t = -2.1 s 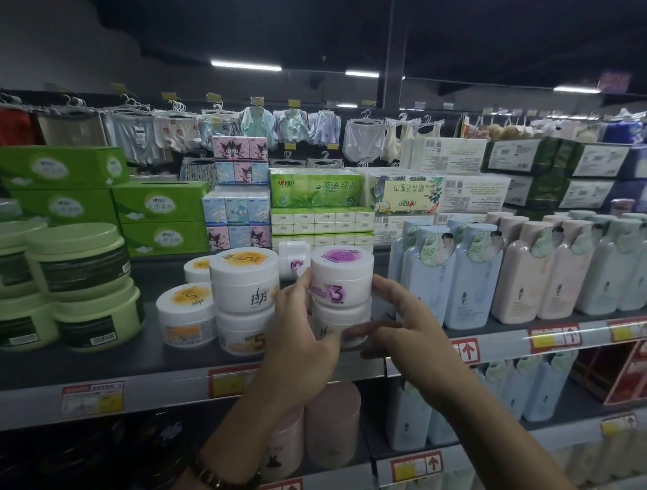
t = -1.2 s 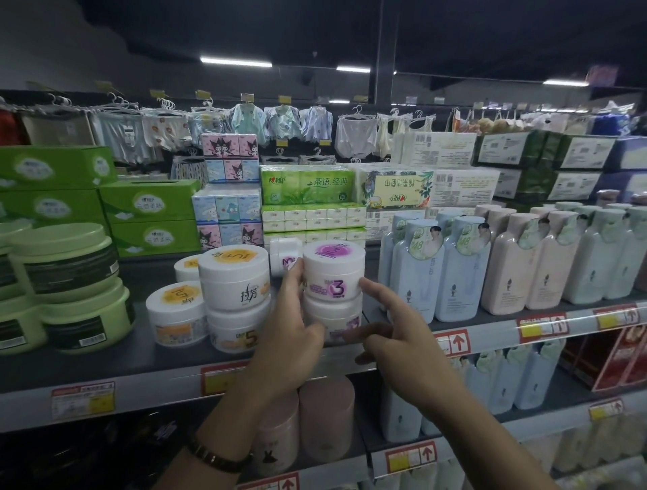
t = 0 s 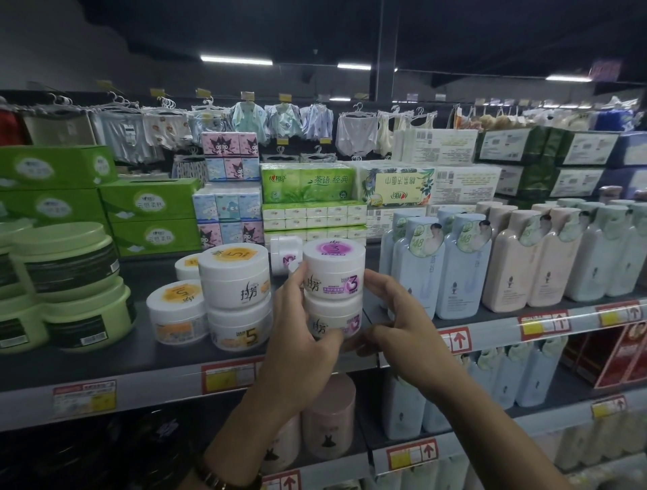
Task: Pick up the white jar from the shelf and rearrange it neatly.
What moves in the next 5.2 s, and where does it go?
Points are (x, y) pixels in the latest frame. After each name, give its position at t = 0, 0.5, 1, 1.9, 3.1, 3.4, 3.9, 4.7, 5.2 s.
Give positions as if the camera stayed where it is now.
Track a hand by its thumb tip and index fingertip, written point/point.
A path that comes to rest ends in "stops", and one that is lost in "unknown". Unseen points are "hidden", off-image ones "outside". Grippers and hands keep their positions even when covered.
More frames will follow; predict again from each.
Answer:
left hand: (347, 327)/(314, 260) (345, 326)/(314, 260) (314, 301)/(316, 272) (295, 196)/(299, 190) (297, 250)/(309, 248) (305, 254)/(326, 250) (300, 264)/(328, 253) (310, 261)/(317, 256) (309, 259)/(304, 260)
right hand: (371, 338)/(355, 273) (369, 333)/(355, 273) (383, 273)/(376, 249) (328, 187)/(323, 194) (322, 236)/(329, 240) (329, 256)/(337, 257) (346, 265)/(350, 264) (343, 270)/(350, 265) (330, 265)/(341, 264)

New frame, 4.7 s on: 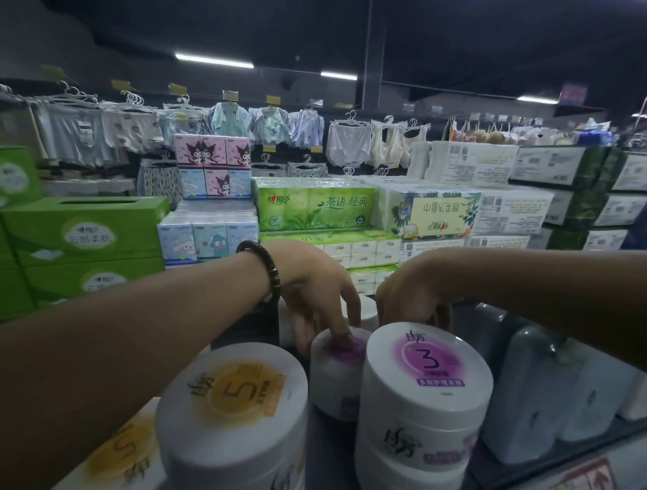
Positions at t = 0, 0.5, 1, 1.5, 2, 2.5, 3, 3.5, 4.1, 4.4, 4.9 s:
left hand: (346, 341)/(351, 325) (343, 337)/(330, 330) (339, 336)/(314, 335) (336, 339)/(303, 352) (334, 341)/(325, 329) (337, 346)/(299, 360) (337, 346)/(305, 348) (348, 358)/(317, 364) (349, 357)/(315, 358) (350, 356)/(314, 358) (327, 295)/(303, 288)
right hand: (392, 348)/(404, 343) (374, 343)/(395, 345) (364, 345)/(389, 347) (360, 354)/(381, 345) (376, 340)/(386, 334) (385, 341)/(379, 335) (385, 337)/(386, 336) (387, 340)/(385, 333) (387, 338)/(387, 333) (388, 337)/(386, 333) (352, 303)/(368, 303)

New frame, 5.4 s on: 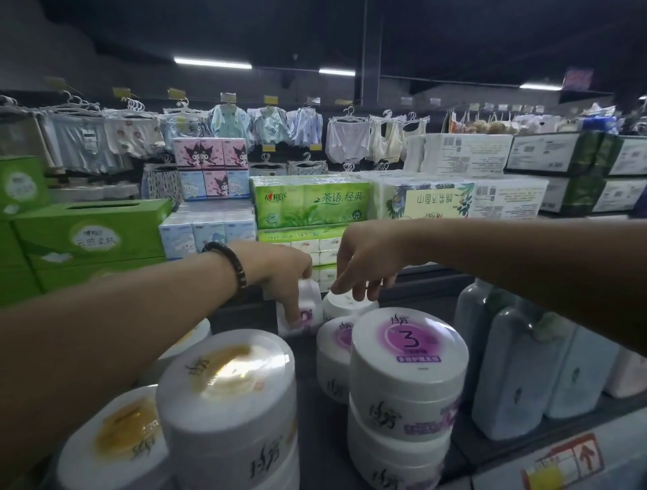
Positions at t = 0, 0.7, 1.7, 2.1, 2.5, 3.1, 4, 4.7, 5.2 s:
white jar with purple 3 label: (301, 308) (304, 308) (292, 296) (310, 282) (330, 289) (344, 310) (351, 305) stops
left hand: (299, 326)/(307, 277) (290, 339)/(302, 274) (305, 308)/(282, 285) (324, 289)/(303, 265) (349, 286)/(327, 267) (378, 300)/(349, 274) (343, 294)/(335, 307) (345, 294)/(334, 310) (349, 284)/(334, 308)
right hand: (330, 285)/(347, 287) (328, 289)/(348, 292) (328, 284)/(346, 286) (333, 264)/(338, 260) (343, 254)/(356, 270) (364, 274)/(372, 284) (374, 278)/(372, 298) (376, 281)/(369, 294) (375, 281)/(374, 300)

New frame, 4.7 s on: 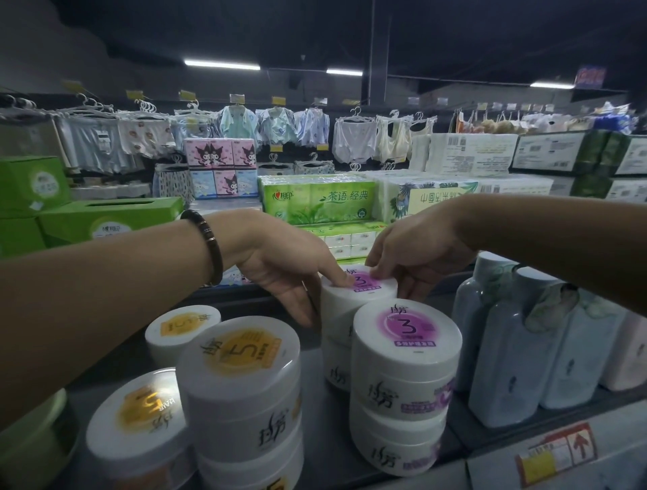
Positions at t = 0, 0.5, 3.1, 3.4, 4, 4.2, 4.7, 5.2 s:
white jar with purple 3 label: hidden hidden (334, 267) (332, 257) (327, 244) (326, 242) (327, 242) (324, 257)
left hand: (348, 287)/(338, 302) (352, 277)/(338, 300) (293, 292)/(314, 302) (311, 296)/(324, 290) (323, 242)/(336, 243) (323, 224)/(333, 234) (333, 229)/(336, 222) (338, 258)/(339, 231)
right hand: (378, 275)/(372, 288) (377, 276)/(376, 294) (327, 286)/(340, 282) (322, 256)/(345, 261) (323, 234)/(333, 244) (326, 231)/(331, 241) (333, 240)/(333, 249) (330, 212)/(348, 243)

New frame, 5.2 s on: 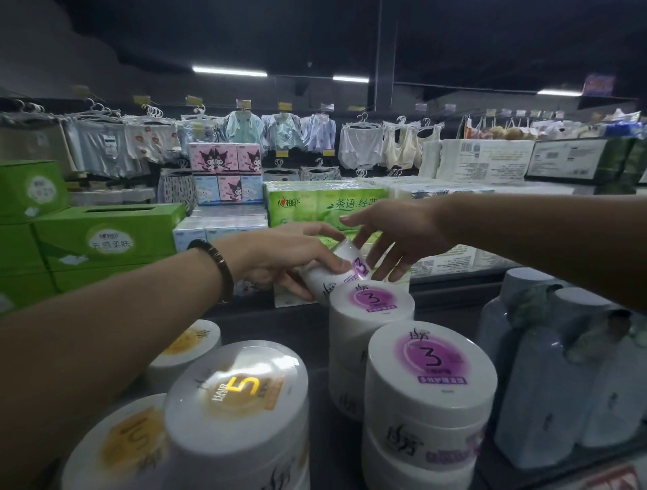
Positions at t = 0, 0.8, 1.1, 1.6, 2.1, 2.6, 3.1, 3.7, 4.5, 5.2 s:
white jar with purple 3 label: (335, 273) (325, 304) (323, 315) (324, 326) stops
left hand: (348, 271)/(349, 242) (344, 289)/(354, 268) (351, 296)/(357, 279) (345, 301)/(362, 299) (323, 313)/(351, 301) (326, 312)/(352, 297) (312, 308)/(326, 309) (298, 251)/(302, 256) (284, 257)/(297, 247) (153, 385)/(174, 298)
right hand: (339, 222)/(357, 254) (333, 231)/(358, 288) (334, 239)/(358, 292) (337, 250)/(360, 303) (338, 254)/(363, 314) (337, 257)/(363, 314) (340, 253)/(370, 304) (338, 229)/(350, 244) (294, 231)/(301, 242) (289, 359)/(297, 306)

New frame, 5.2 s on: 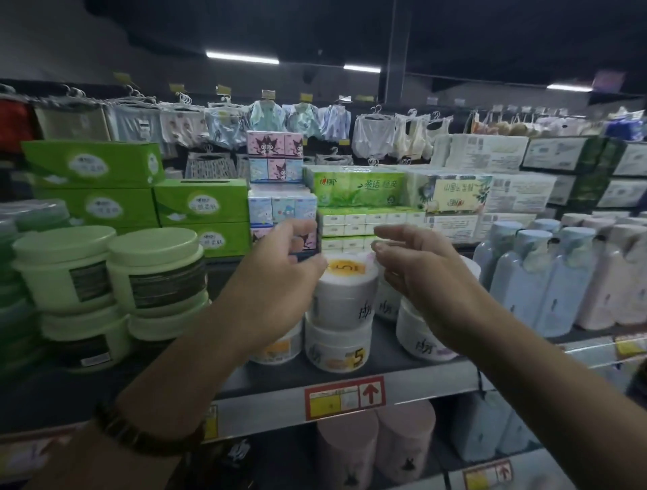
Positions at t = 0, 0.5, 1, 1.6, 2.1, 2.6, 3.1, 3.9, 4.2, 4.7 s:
white jar with yellow 5 label: (339, 348) (342, 348) (344, 347) (346, 349) (345, 350) (346, 349) (344, 349) (350, 349) (351, 349) (346, 348)
left hand: (323, 247)/(321, 213) (326, 321)/(319, 275) (341, 351)/(329, 287) (328, 349)/(323, 291) (316, 348)/(321, 286) (319, 346)/(315, 279) (326, 370)/(319, 301) (357, 393)/(333, 304) (353, 391)/(333, 306) (276, 356)/(258, 314)
right hand: (374, 248)/(371, 229) (381, 326)/(360, 279) (388, 355)/(355, 284) (382, 378)/(361, 295) (378, 404)/(366, 311) (379, 412)/(370, 315) (375, 406)/(363, 314) (385, 388)/(367, 309) (384, 388)/(368, 308) (363, 391)/(357, 349)

